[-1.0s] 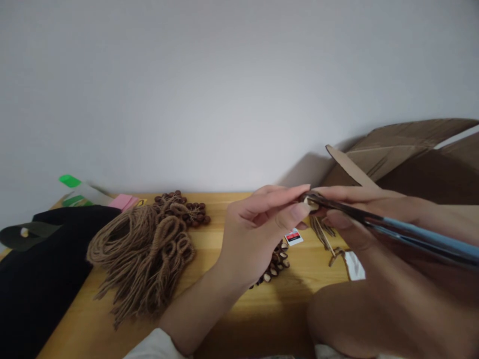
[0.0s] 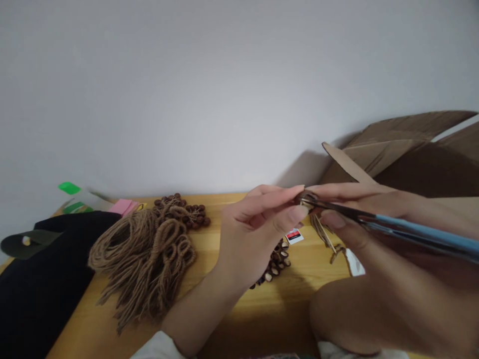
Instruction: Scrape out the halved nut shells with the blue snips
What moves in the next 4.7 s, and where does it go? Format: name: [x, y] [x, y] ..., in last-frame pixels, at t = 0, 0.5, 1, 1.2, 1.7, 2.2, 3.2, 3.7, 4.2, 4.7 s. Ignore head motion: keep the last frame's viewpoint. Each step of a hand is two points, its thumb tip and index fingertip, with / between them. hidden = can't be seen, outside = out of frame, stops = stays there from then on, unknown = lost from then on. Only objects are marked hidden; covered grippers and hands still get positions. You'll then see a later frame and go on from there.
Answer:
blue-handled thread snips: [399, 226] [402, 223] [408, 223] [411, 224] hidden hidden hidden hidden hidden hidden
left hand: [311, 213]/[306, 189] [316, 215]/[303, 192] [317, 214]/[305, 192] [319, 218]/[302, 194] unknown
right hand: [318, 214]/[321, 215] [327, 207]/[329, 203] [324, 206]/[325, 203] [322, 210]/[328, 216] unknown

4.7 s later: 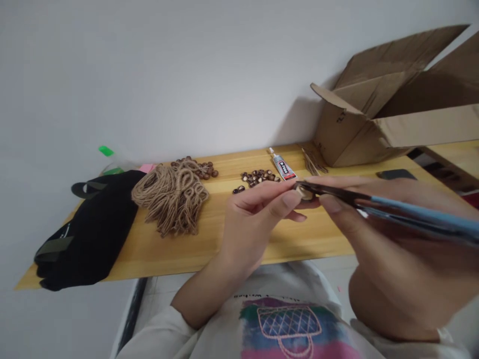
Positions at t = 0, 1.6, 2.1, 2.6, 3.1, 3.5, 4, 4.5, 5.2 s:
blue-handled thread snips: hidden [346, 178] [359, 183] [363, 184] [365, 197] [367, 195] [367, 199] [373, 194] [373, 201]
brown halved nut shell: [304, 191] [292, 173] [299, 184] [301, 187] [303, 188] [304, 188] [305, 192] [305, 195] [307, 196]
left hand: [310, 190]/[302, 186] [297, 171]/[289, 171] [304, 184]/[293, 178] [308, 184]/[295, 182] [315, 190]/[299, 185] [313, 190]/[298, 186] [318, 195]/[300, 190] [317, 200]/[299, 192] [317, 200]/[301, 194]

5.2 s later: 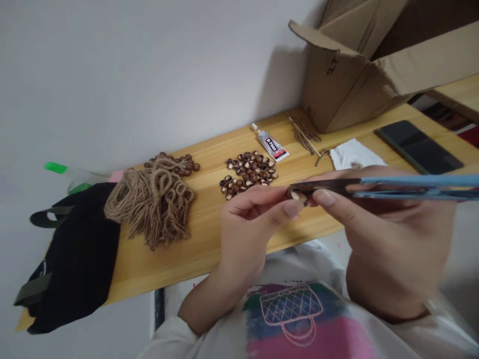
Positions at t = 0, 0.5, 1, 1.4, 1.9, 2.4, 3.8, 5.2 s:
blue-handled thread snips: [389, 187] [385, 181] [379, 182] [371, 163] [370, 177] [375, 185] [375, 196] [370, 180]
brown halved nut shell: [297, 195] [295, 193] [294, 191] [293, 187] [291, 181] [293, 185] [293, 192] [293, 187]
left hand: [311, 201]/[289, 193] [303, 192]/[287, 189] [305, 191]/[286, 190] [301, 185]/[283, 183] [300, 180]/[283, 180] [301, 185]/[287, 183] stops
right hand: [310, 193]/[329, 185] [314, 188]/[340, 180] [306, 189]/[329, 181] [308, 181]/[329, 172] [302, 182]/[318, 176] [306, 187]/[330, 179] [307, 191]/[324, 186] [311, 187]/[330, 176]

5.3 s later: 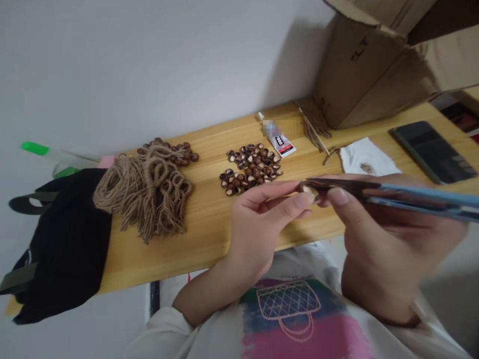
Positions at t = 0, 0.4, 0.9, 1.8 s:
blue-handled thread snips: [404, 197] [400, 168] [400, 172] [391, 182]
brown halved nut shell: [310, 191] [308, 176] [309, 168] [304, 171]
left hand: [326, 193]/[301, 186] [320, 173]/[298, 170] [327, 168]/[301, 167] [314, 168]/[295, 169]
right hand: [322, 192]/[343, 186] [312, 176]/[326, 169] [320, 172]/[342, 162] [314, 176]/[327, 169]

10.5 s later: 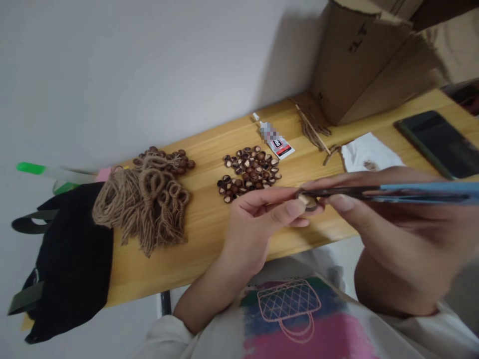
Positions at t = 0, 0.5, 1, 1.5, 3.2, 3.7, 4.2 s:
blue-handled thread snips: [404, 192] [395, 199] [385, 206] [306, 170] hidden hidden hidden
brown halved nut shell: [307, 201] [311, 199] [294, 194] [231, 151] [165, 247] hidden hidden
left hand: [315, 199]/[302, 193] [318, 197]/[305, 192] [297, 190]/[285, 186] [231, 144]/[231, 148] unknown

